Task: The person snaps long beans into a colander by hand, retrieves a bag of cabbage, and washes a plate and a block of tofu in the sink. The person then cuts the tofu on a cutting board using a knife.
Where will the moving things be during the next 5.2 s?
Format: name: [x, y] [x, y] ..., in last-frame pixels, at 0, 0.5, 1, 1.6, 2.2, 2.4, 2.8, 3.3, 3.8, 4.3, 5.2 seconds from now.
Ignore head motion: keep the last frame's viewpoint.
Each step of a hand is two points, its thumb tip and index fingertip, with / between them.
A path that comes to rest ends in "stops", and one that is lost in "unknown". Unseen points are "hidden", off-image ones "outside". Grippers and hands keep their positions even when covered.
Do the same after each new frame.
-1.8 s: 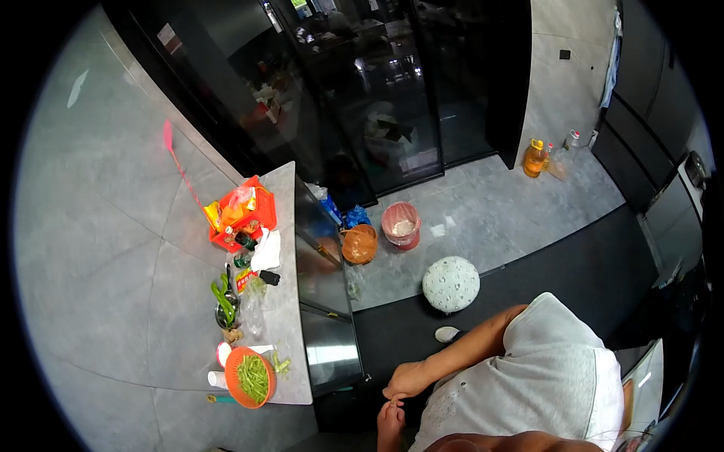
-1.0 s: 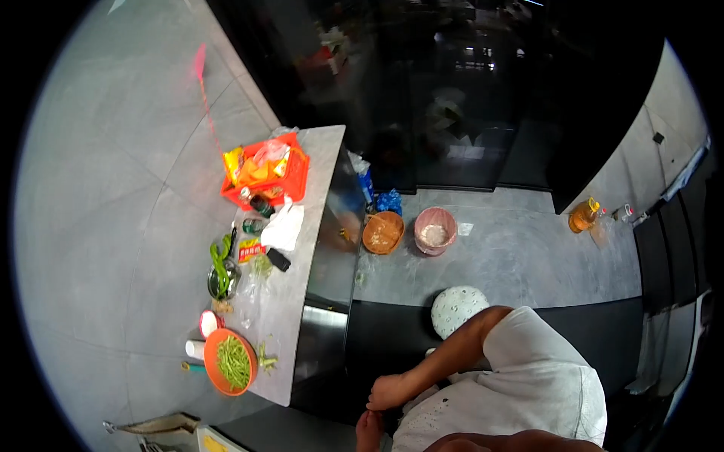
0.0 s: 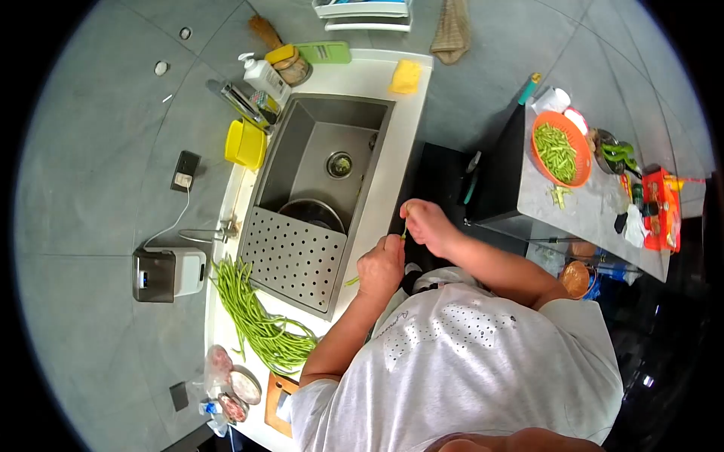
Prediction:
single long bean: [400, 237] [397, 193] [424, 181] [341, 238] [346, 261] [349, 240] [350, 250] [356, 245] [349, 236] [362, 241] [322, 210]
left hand: [399, 239]/[394, 241] [397, 194]/[406, 193] [422, 182]/[431, 186] [307, 226]/[314, 216] [309, 239]/[339, 236] [346, 238]/[352, 240] [341, 237]/[347, 223] [353, 242]/[354, 240] [353, 242]/[357, 234] [359, 239]/[358, 238] [326, 193]/[333, 197]
right hand: [408, 205]/[403, 216] [560, 137]/[560, 132] [439, 168]/[440, 163] [432, 241]/[437, 231] [342, 237]/[335, 232] [361, 232]/[360, 225] [349, 230]/[337, 228] [365, 238]/[365, 232] [350, 224]/[344, 217] [372, 236]/[374, 230] [390, 214]/[393, 211]

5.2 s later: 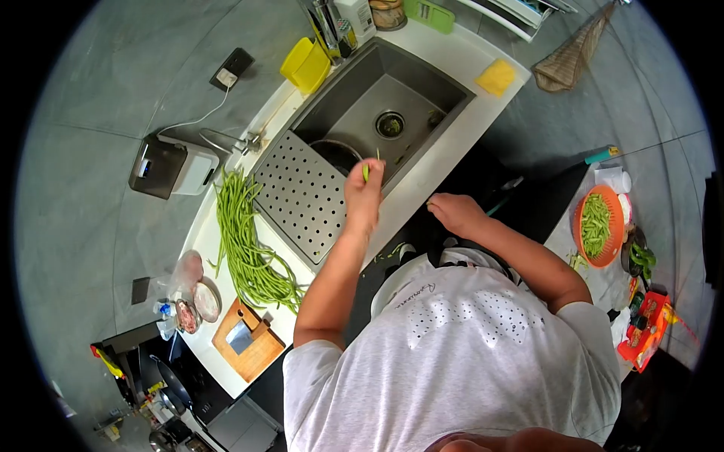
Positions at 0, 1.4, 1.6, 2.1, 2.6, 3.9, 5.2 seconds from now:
single long bean: [366, 172] [384, 179] [384, 175] hidden hidden hidden hidden
left hand: [379, 157]/[383, 163] [384, 181]/[380, 173] [382, 175]/[378, 168] [389, 168]/[390, 161] [426, 174]/[423, 156] [327, 269]/[326, 269] [235, 226]/[240, 225]
right hand: [429, 206]/[433, 204] [403, 165]/[404, 167] [394, 149]/[389, 160] [397, 156]/[389, 163] [595, 208]/[605, 204] [273, 214]/[278, 215] [234, 219]/[250, 221]

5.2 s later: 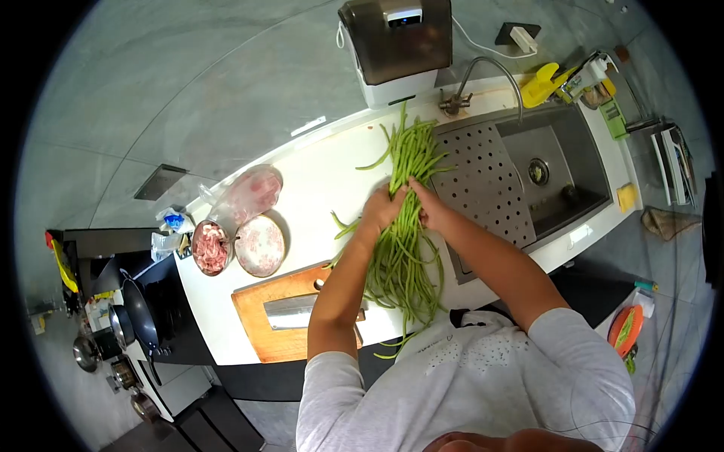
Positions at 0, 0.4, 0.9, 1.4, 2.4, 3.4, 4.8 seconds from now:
bunch of long beans: [405, 224] [414, 221] [414, 219] [396, 149] [357, 167] [357, 167] hidden
left hand: [408, 185]/[392, 180] [414, 234]/[370, 205] [419, 289]/[386, 252] [326, 189]/[330, 154] [395, 379]/[392, 378] [389, 438]/[392, 437] outside
right hand: [408, 174]/[407, 184] [425, 180]/[420, 190] [414, 256]/[408, 258] [357, 165]/[347, 171] [434, 308]/[429, 308] [316, 382]/[318, 377] outside

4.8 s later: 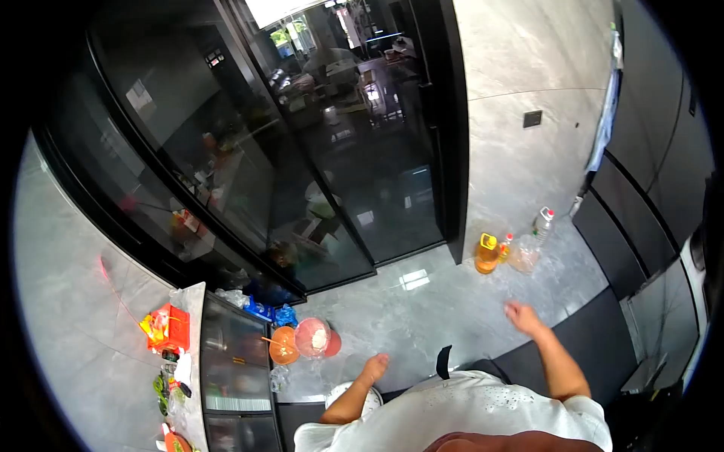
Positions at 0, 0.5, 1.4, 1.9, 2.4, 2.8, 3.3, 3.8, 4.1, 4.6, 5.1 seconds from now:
black-framed sliding glass door: [364, 141] [364, 141] [366, 137] [366, 139] [318, 153] [258, 197] [322, 289] stops
left hand: [389, 359]/[389, 360] [378, 350]/[377, 354] [368, 290]/[368, 292] [360, 281]/[359, 282] [369, 191]/[362, 182] [344, 160]/[327, 156] [300, 165]/[295, 172] [279, 202]/[281, 213] [275, 202]/[278, 212] [274, 204]/[277, 213] [270, 195]/[271, 204]
right hand: [508, 287]/[507, 283] [433, 98]/[435, 93] [429, 98]/[433, 96] [411, 104]/[414, 95] [373, 124]/[372, 107] [352, 133]/[345, 129] [383, 174]/[384, 177] [352, 178]/[355, 179] [321, 190]/[322, 189] [319, 201]/[318, 202] [333, 191]/[338, 190]

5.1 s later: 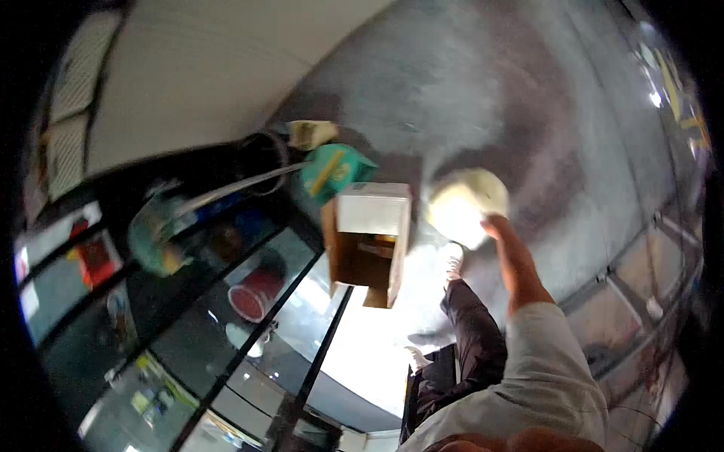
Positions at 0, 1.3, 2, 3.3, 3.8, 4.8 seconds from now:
black-framed sliding glass door: [266, 345] [251, 338] hidden hidden hidden hidden
clear plastic bag of cabbage: [466, 207] hidden [238, 383] [246, 441] stops
white and pink floral plate: hidden [211, 420] [211, 420] [211, 420] [211, 421] [186, 410]
left hand: [245, 446]/[243, 431] outside [249, 444]/[249, 441] outside [234, 450]/[233, 450] [190, 416]/[192, 410]
right hand: [479, 220]/[487, 221] [314, 384]/[322, 379] [228, 393]/[232, 392] outside/[236, 451] [211, 419]/[213, 418] [180, 403]/[183, 403]

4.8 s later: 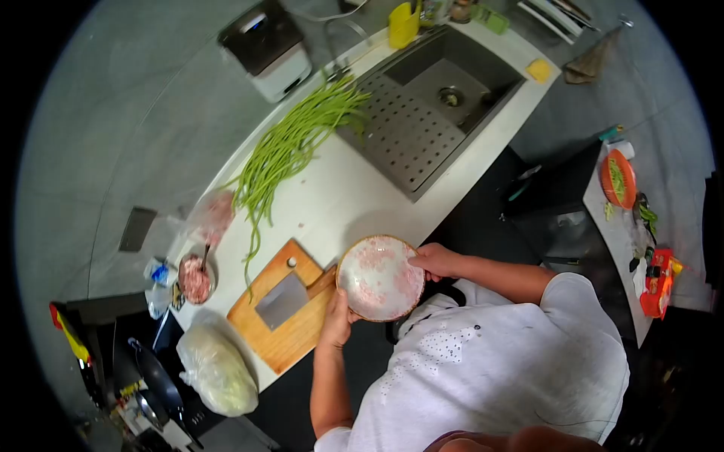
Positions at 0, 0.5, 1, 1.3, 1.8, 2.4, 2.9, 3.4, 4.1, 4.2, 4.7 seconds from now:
white and pink floral plate: [380, 278] [434, 156] [442, 67] [455, 71] [462, 78] [446, 57] [425, 104] [322, 206] [234, 255] [230, 261] [174, 340]
left hand: [338, 285]/[350, 277] [411, 176]/[408, 173] [425, 79]/[426, 80] [436, 82]/[439, 84] [446, 87]/[442, 87] [442, 71]/[443, 57] [417, 124]/[412, 102] outside [209, 437]/[203, 422] [209, 420]/[205, 412] [196, 384]/[189, 382]
right hand: [408, 256]/[413, 270] [465, 41]/[466, 42] [436, 15]/[431, 13] [442, 11]/[435, 8] unknown

